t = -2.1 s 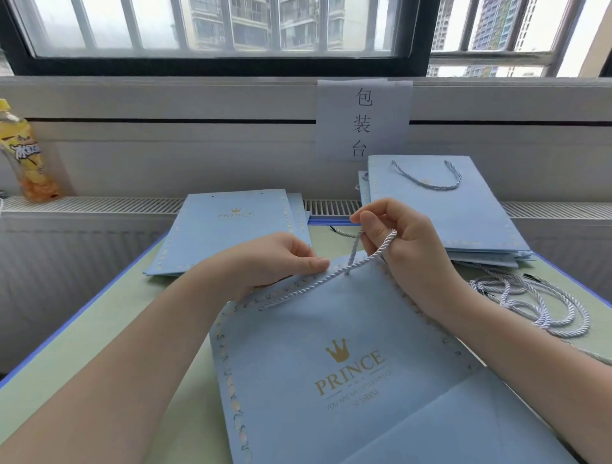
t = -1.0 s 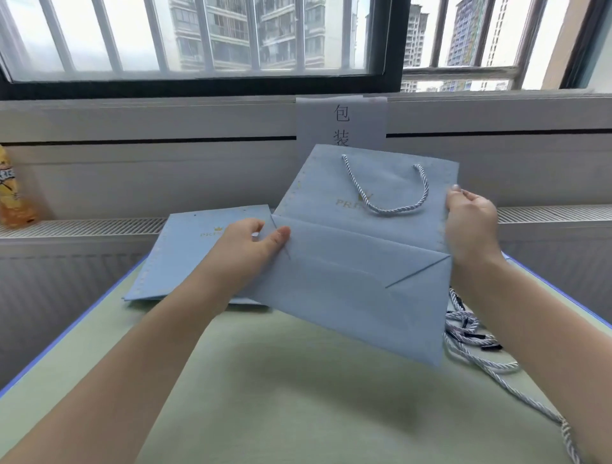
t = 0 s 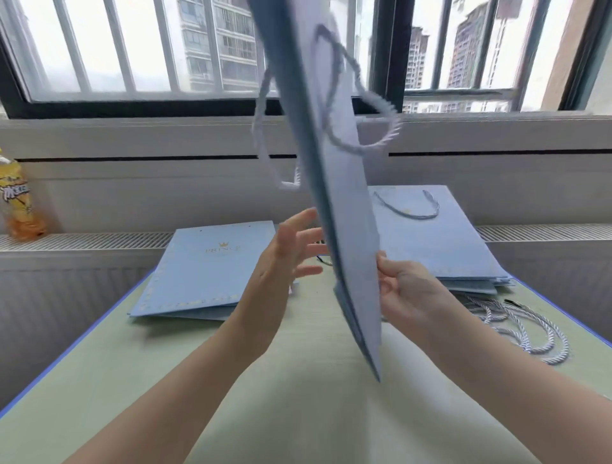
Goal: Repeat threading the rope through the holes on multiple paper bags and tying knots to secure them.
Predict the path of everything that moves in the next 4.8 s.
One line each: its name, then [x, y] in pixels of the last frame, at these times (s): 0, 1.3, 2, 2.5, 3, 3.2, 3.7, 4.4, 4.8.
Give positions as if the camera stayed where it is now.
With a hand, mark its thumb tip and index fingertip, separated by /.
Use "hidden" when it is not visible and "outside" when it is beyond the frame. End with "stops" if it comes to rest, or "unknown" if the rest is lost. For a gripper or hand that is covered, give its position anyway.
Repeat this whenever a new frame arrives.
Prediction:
light blue paper bag: [335, 172] [418, 213] [413, 223] stops
light blue paper bag: [210, 265] [219, 262] [221, 256] [270, 295] [275, 308] [268, 319] [311, 362] [374, 417] [374, 417]
silver twisted rope: hidden [377, 312] [380, 313] [365, 287] [352, 297] [372, 314] [366, 250] [338, 287] [343, 274]
left hand: [289, 218]/[334, 212] [274, 289]/[261, 265] [282, 249]/[271, 256] [349, 297]/[340, 308] [225, 262]/[200, 260] [214, 249]/[198, 254] [233, 249]/[225, 261] [323, 299]/[300, 303] [327, 262]/[342, 287]
right hand: [369, 254]/[365, 247] [401, 246]/[401, 245] [374, 278]/[381, 296] [379, 274]/[363, 277] [341, 298]/[341, 283] [341, 283]/[342, 285] [366, 241]/[346, 238] [333, 268]/[326, 256] [348, 255]/[339, 245]

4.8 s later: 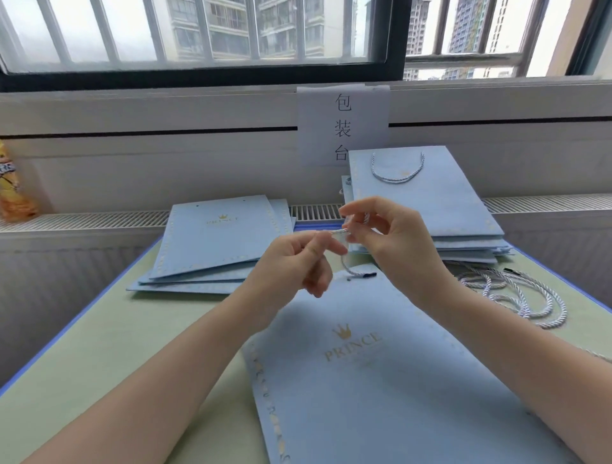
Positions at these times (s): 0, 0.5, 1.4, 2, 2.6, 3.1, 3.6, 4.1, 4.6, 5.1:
silver twisted rope: [344, 244] [333, 245] [321, 270] [350, 254] [371, 278] [338, 266] [332, 270] [316, 269] [336, 232] [312, 236]
left hand: [327, 232]/[343, 257] [344, 266]/[351, 273] [327, 259]/[315, 275] [270, 292]/[249, 298] [275, 271]/[275, 279] [302, 247]/[306, 270] [304, 216]/[298, 266] [299, 217]/[285, 266] [278, 256]/[249, 273] [295, 189]/[290, 242]
right hand: [348, 225]/[339, 214] [339, 229]/[329, 222] [311, 268]/[317, 265] [308, 288]/[302, 290] [327, 256]/[312, 261] [305, 265]/[302, 267] [298, 278]/[299, 264] [307, 269]/[326, 277] [354, 192]/[361, 229] [345, 238]/[353, 249]

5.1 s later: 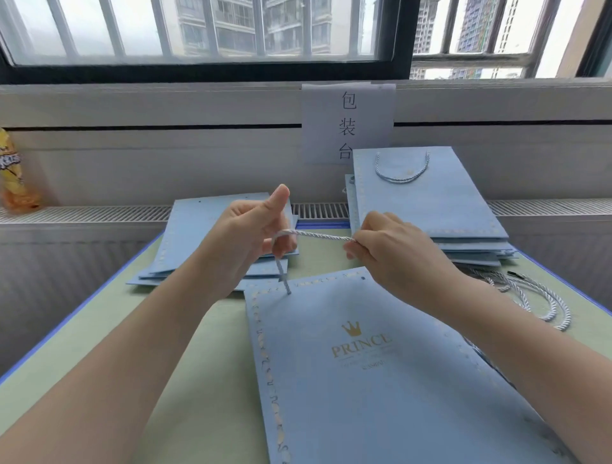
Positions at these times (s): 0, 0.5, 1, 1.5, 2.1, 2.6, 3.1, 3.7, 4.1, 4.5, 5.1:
light blue paper bag: [382, 378] [383, 390] [366, 396] [363, 395] [361, 393] [361, 396] [362, 402] [362, 402] [359, 383] [342, 340] [361, 220]
silver twisted rope: [314, 234] [357, 323] [321, 363] [315, 373] [318, 367] [318, 376] [319, 386] [326, 317] [329, 250] [326, 257] [367, 185]
left hand: [297, 186]/[290, 239] [338, 296]/[334, 271] [318, 279]/[306, 278] [305, 275]/[302, 289] [305, 291]/[328, 283] [305, 301]/[312, 303] [306, 302]/[329, 302] [306, 303]/[312, 310] [302, 283]/[297, 295] [266, 216]/[279, 222] [375, 317]/[364, 230]
right hand: [346, 237]/[355, 249] [373, 247]/[359, 249] [329, 274]/[320, 276] [331, 281]/[312, 284] [310, 269]/[314, 268] [310, 265]/[313, 266] [318, 280]/[316, 281] [319, 252]/[330, 259] [353, 214]/[349, 205] [344, 246]/[343, 238] [438, 169]/[430, 170]

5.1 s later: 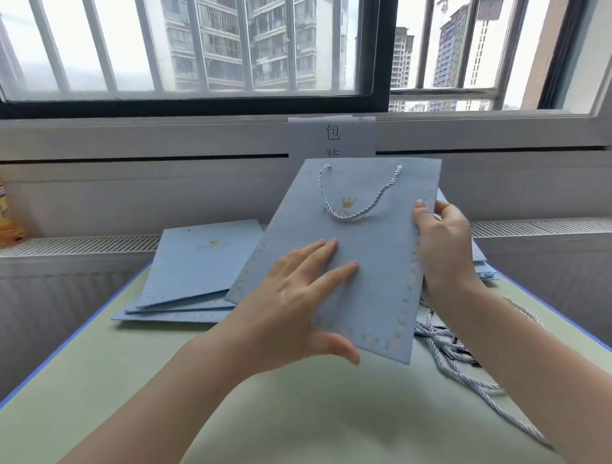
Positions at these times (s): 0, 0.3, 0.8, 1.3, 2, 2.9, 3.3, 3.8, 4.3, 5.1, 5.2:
light blue paper bag: [344, 251] [341, 212] [315, 212] [358, 276] [309, 355] [300, 352] [299, 354] [319, 368] [313, 364] [382, 429] [379, 427]
silver twisted rope: [350, 216] [319, 188] hidden hidden hidden hidden hidden hidden hidden hidden hidden
silver twisted rope: hidden hidden hidden hidden hidden hidden hidden [495, 400] [458, 358] [313, 292] [301, 294]
bunch of silver ropes: [454, 349] [454, 349] [454, 349] [454, 349] [483, 359] [482, 360] [486, 354] [573, 415] [524, 389] [471, 319] [471, 319]
left hand: [361, 347]/[349, 259] [307, 272]/[319, 220] [290, 246]/[291, 276] [220, 206]/[240, 202] [242, 258]/[232, 241] [234, 250]/[228, 242] [239, 249]/[231, 242] [262, 256]/[256, 248] [260, 256]/[252, 248] [286, 291]/[289, 296] [292, 297]/[290, 307]
right hand: [415, 199]/[408, 200] [403, 183]/[371, 197] [369, 216]/[351, 228] [397, 226]/[402, 224] [410, 342]/[429, 325] [431, 358]/[436, 346] [393, 302]/[395, 311] [460, 380]/[475, 361] [408, 319]/[425, 324] [296, 248]/[291, 256] [296, 270]/[293, 277]

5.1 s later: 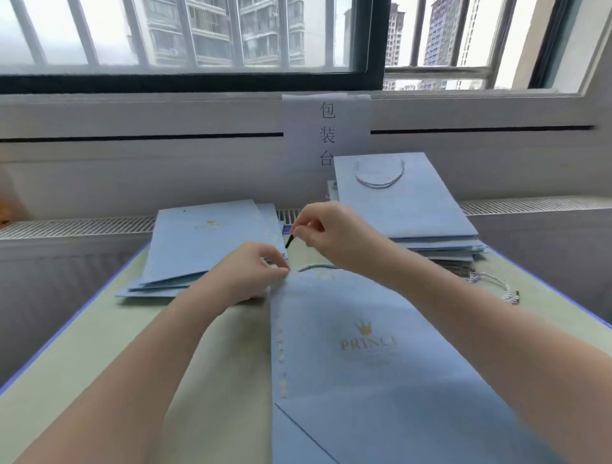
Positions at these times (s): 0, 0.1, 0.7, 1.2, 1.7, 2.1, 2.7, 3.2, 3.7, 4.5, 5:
light blue paper bag: [382, 387] [380, 386] [382, 397] [379, 394] [376, 394] [377, 396] [362, 387] [356, 400] [357, 401] [347, 402] [348, 400]
silver twisted rope: [316, 266] [303, 269] [327, 269] [389, 310] [396, 310] [394, 310] [334, 262] [329, 238] [307, 241] [338, 326] [350, 333]
left hand: [288, 266]/[291, 271] [294, 272]/[293, 281] [290, 267]/[302, 279] [304, 268]/[304, 287] [299, 243]/[297, 280] [301, 243]/[290, 280] [287, 239]/[259, 260] [300, 229]/[280, 261] [307, 233]/[312, 241] [321, 279]/[317, 288] [315, 275]/[311, 285]
right hand: [298, 224]/[293, 232] [298, 246]/[295, 253] [301, 276]/[307, 284] [302, 277]/[307, 280] [300, 289]/[309, 286] [292, 289]/[304, 288] [335, 252]/[347, 267] [358, 206]/[341, 203] [328, 237]/[347, 258] [341, 278]/[349, 285] [327, 281]/[318, 286]

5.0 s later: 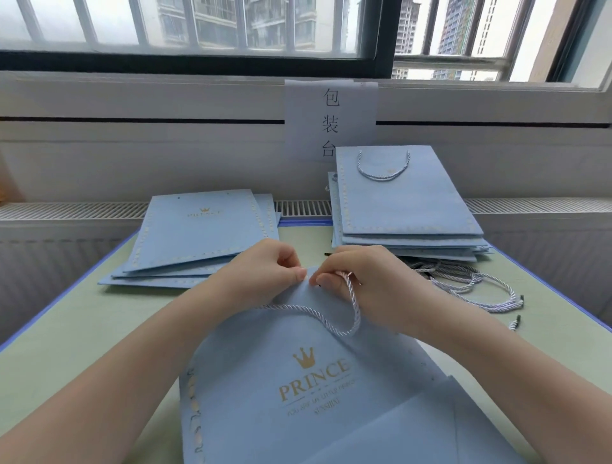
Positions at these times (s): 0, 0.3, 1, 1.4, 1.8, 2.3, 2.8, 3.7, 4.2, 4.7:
light blue paper bag: [330, 407] [331, 408] [336, 411] [328, 421] [328, 422] [350, 375] [349, 294] [334, 130] [285, 138] [340, 172]
silver twisted rope: [339, 332] [332, 336] [336, 329] [330, 335] [327, 322] [350, 222] [330, 228] [306, 117] hidden hidden
left hand: [307, 269]/[301, 279] [304, 283]/[295, 286] [297, 299]/[323, 280] [299, 309]/[323, 308] [303, 291]/[310, 307] [281, 253]/[281, 271] [236, 184]/[243, 189] [265, 231]/[275, 169] [294, 217]/[304, 213] [294, 223]/[303, 221]
right hand: [318, 276]/[308, 281] [315, 283]/[312, 281] [307, 278]/[314, 274] [304, 278]/[305, 274] [310, 273]/[315, 272] [368, 198]/[371, 199] [395, 224]/[367, 229] [354, 205]/[324, 193] [313, 247]/[298, 262] [341, 234]/[329, 240]

